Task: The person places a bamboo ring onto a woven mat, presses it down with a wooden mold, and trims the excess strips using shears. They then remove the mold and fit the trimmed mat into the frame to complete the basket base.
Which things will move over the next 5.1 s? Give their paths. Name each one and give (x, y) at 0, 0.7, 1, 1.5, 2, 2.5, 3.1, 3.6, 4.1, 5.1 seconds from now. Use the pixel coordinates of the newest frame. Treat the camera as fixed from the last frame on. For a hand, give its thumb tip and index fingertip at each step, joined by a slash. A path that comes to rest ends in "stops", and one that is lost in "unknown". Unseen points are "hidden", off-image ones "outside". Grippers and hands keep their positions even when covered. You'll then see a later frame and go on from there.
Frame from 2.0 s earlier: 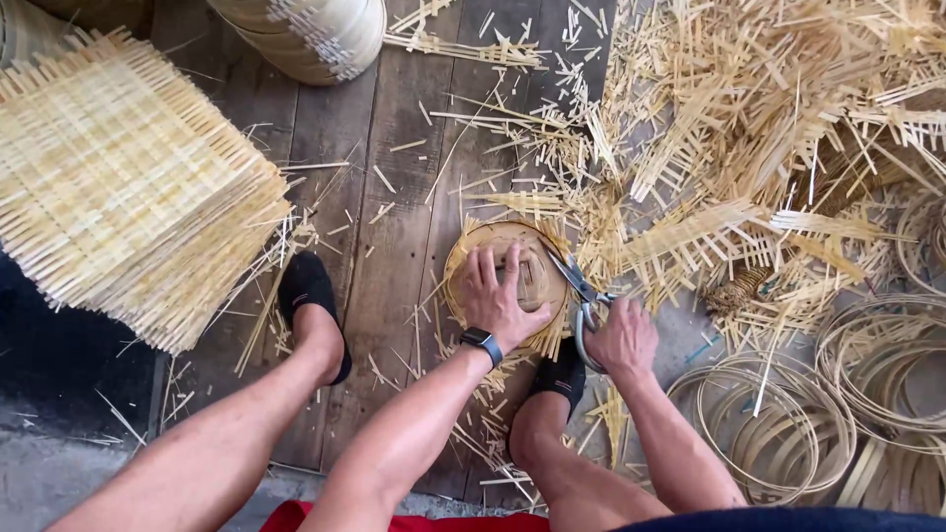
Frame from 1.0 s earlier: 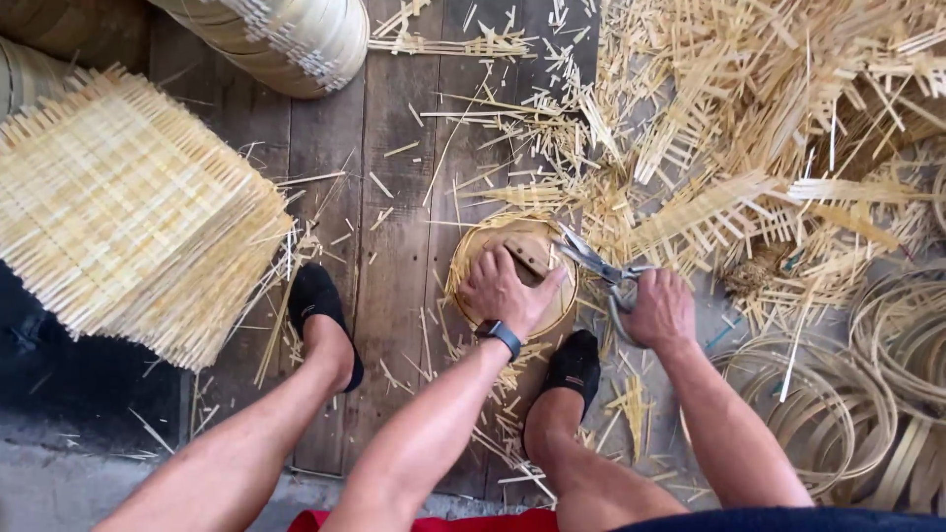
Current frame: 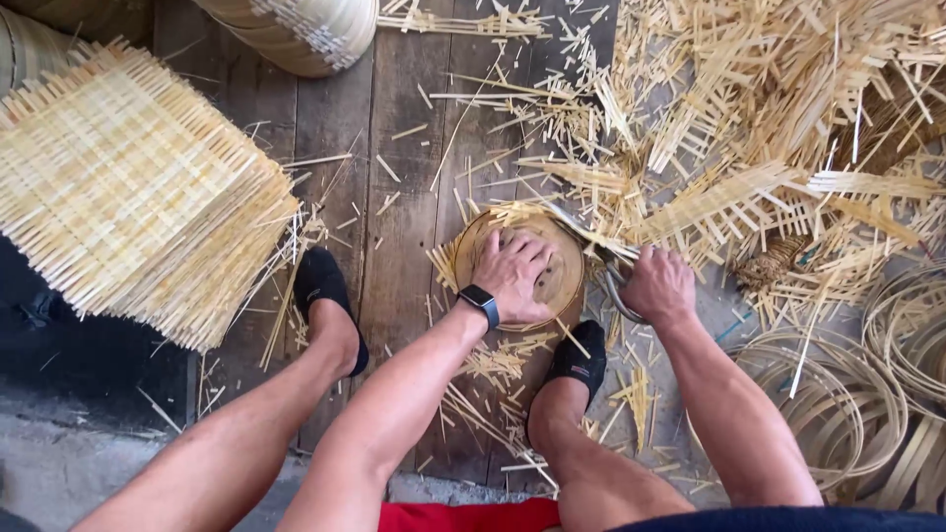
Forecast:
metal shears: (606, 254) (621, 286) (594, 260) (597, 259) (598, 261) (607, 256) (594, 261) (702, 259) (696, 248) (696, 248)
round wooden mold: (519, 267) (510, 264) (515, 275) (511, 274) (509, 277) (509, 269) (513, 277) (518, 284) (524, 288) (516, 275)
left hand: (544, 317)/(549, 251) (544, 302)/(527, 227) (543, 307)/(527, 233) (525, 318)/(537, 243) (535, 302)/(519, 226) (544, 314)/(536, 237) (521, 343)/(556, 271) (520, 225)/(512, 188) (554, 221)/(540, 221) (473, 306)/(478, 299)
right hand: (619, 278)/(647, 262) (619, 286)/(639, 285) (607, 284)/(634, 261) (620, 269)/(631, 254) (626, 267)/(639, 249) (643, 264)/(650, 254) (630, 257)/(636, 250) (665, 292)/(715, 290) (580, 271)/(586, 278) (564, 311)/(559, 314)

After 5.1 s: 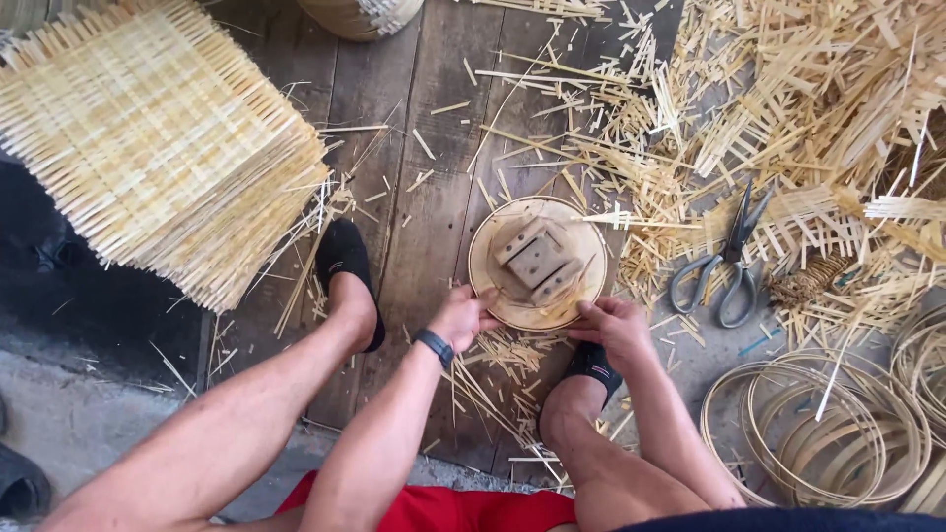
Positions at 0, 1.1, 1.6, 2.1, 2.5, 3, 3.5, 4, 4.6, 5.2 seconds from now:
round wooden mold: (538, 262) (615, 270) (696, 299) (701, 307) (700, 307) (643, 252) (553, 241) (549, 240) hidden hidden
round woven bamboo tray: (538, 263) (514, 231) (497, 213) hidden hidden hidden hidden hidden hidden hidden
woven bamboo mat: (155, 126) (155, 126) (155, 126) (155, 126) (155, 126) (155, 126) (155, 126) (73, 144) (580, 237) (565, 236)
left hand: (490, 289)/(495, 282) (471, 188)/(473, 193) (532, 278)/(541, 254) unknown
right hand: (584, 302)/(578, 304) (628, 285)/(632, 262) (677, 310)/(747, 305) (681, 318)/(752, 311) (682, 315)/(749, 298) (689, 282)/(670, 258) (578, 283)/(571, 288) (613, 287)/(602, 291) (634, 272)/(640, 262) (633, 255)/(649, 249)

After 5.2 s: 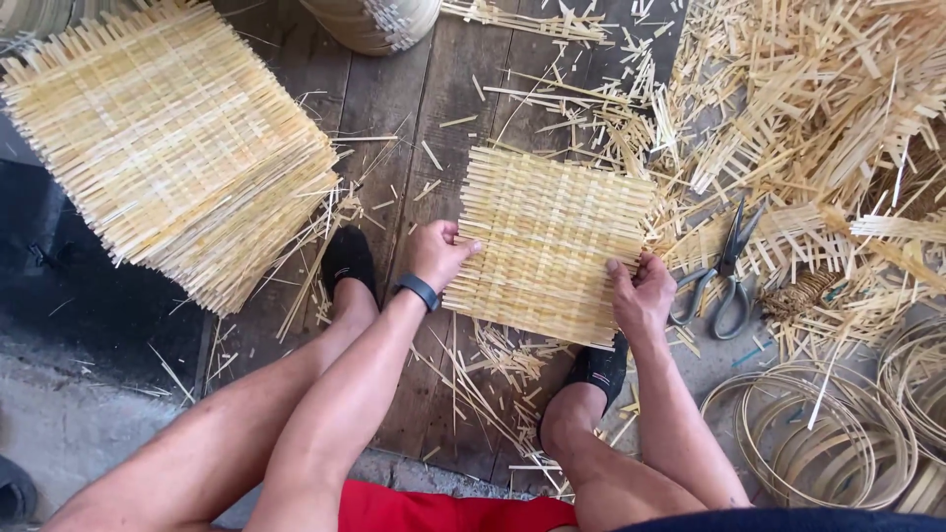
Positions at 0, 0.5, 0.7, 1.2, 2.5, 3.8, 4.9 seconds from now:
bamboo ring: hidden hidden hidden (911, 487) (619, 424) (563, 231) (557, 243)
left hand: (484, 246)/(461, 217) (531, 309)/(564, 264) (531, 315)/(564, 267) (546, 288)/(566, 222) (618, 232)/(620, 316) (484, 197)/(496, 187) (490, 229)/(492, 205)
right hand: (613, 261)/(627, 256) (690, 294)/(708, 285) (849, 422)/(869, 428) outside (616, 323)/(612, 302) (660, 239)/(651, 238) (625, 253)/(638, 244)

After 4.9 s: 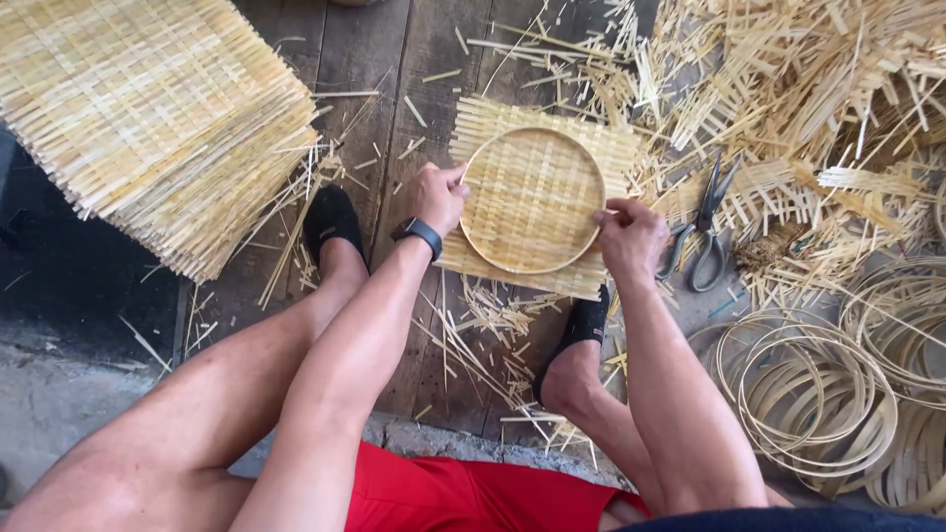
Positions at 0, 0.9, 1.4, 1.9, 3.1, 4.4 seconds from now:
metal shears: (702, 225) (702, 225) (702, 225) (702, 225) (702, 225) (655, 264)
woven bamboo mat: (538, 198) (538, 198) (538, 198) (538, 198) (544, 198) (515, 233)
bamboo ring: (532, 199) (534, 192) (535, 196) (534, 200) (540, 204) (505, 238)
left hand: (465, 184)/(467, 160) (469, 192)/(462, 180) (469, 185)/(461, 179) (466, 186)/(462, 179) (560, 122)/(548, 125) (536, 266)/(531, 189)
right hand: (599, 209)/(611, 200) (603, 200)/(610, 200) (606, 198)/(613, 201) (585, 207)/(601, 195) (589, 144)/(590, 153) (635, 297)/(673, 287)

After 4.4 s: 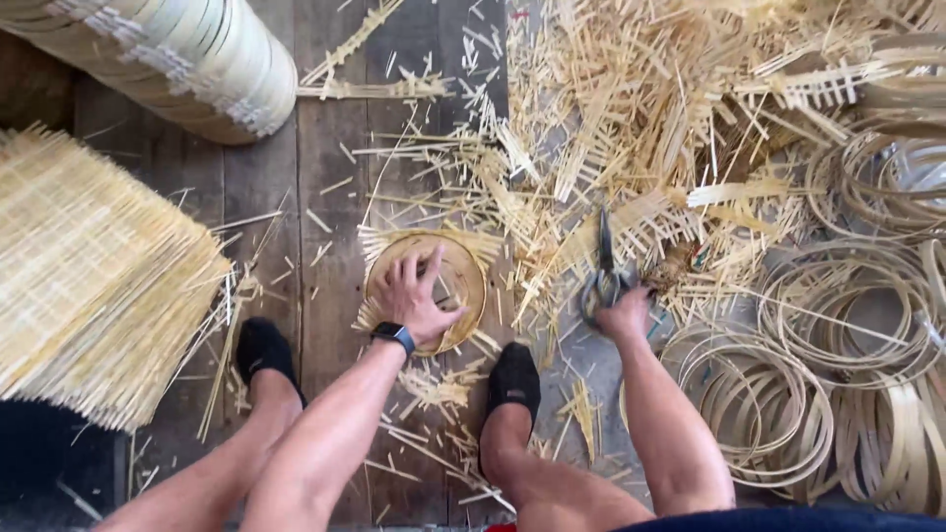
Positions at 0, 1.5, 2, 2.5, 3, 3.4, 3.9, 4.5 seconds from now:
metal shears: (606, 273) (549, 247) (534, 241) (543, 254) (537, 249) (535, 250) (527, 249) (539, 253)
round wooden mold: (427, 290) (454, 257) (459, 255) (465, 259) (454, 263) (459, 266) (460, 267) (443, 266)
woven bamboo mat: (429, 287) (454, 259) (459, 254) (465, 259) (454, 262) (458, 265) (458, 267) (443, 265)
bamboo ring: (426, 291) (454, 257) (459, 255) (465, 259) (454, 263) (459, 266) (460, 267) (443, 266)
left hand: (464, 311)/(439, 241) (444, 299)/(487, 235) (484, 284)/(436, 214) (476, 296)/(454, 216) (472, 307)/(458, 218) (477, 303)/(460, 219) (464, 296)/(451, 217) (470, 294)/(454, 222)
right hand: (592, 310)/(628, 293) (559, 262)/(582, 249) (546, 267)/(581, 239) (550, 258)/(577, 244) (551, 262)/(573, 237) (551, 260)/(575, 240) (539, 266)/(569, 245) (556, 266)/(567, 245)

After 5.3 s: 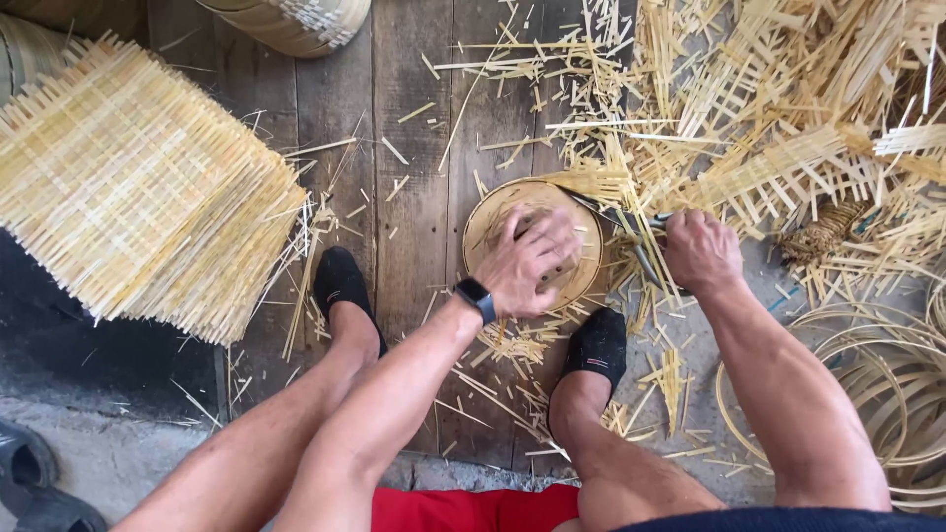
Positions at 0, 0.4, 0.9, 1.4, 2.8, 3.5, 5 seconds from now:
metal shears: (630, 226) (632, 220) (637, 225) (635, 212) (719, 194) stops
round wooden mold: (532, 245) (533, 245) (530, 241) (540, 239) (546, 255) (552, 254) (568, 252)
woven bamboo mat: (532, 245) (533, 245) (530, 241) (540, 240) (546, 254) (552, 252) (565, 225)
bamboo ring: (532, 245) (533, 245) (530, 241) (540, 240) (546, 254) (552, 252) (565, 222)
left hand: (555, 286)/(574, 224) (555, 282)/(549, 203) (561, 289)/(562, 200) (541, 300)/(582, 233) (563, 191)/(552, 179) (504, 204)/(500, 201) (514, 215)/(524, 200)
right hand: (674, 231)/(683, 227) (666, 233)/(678, 224) (668, 237)/(682, 222) (672, 234)/(683, 210) (679, 264)/(705, 252) (606, 276)/(613, 289) (589, 268)/(605, 242)

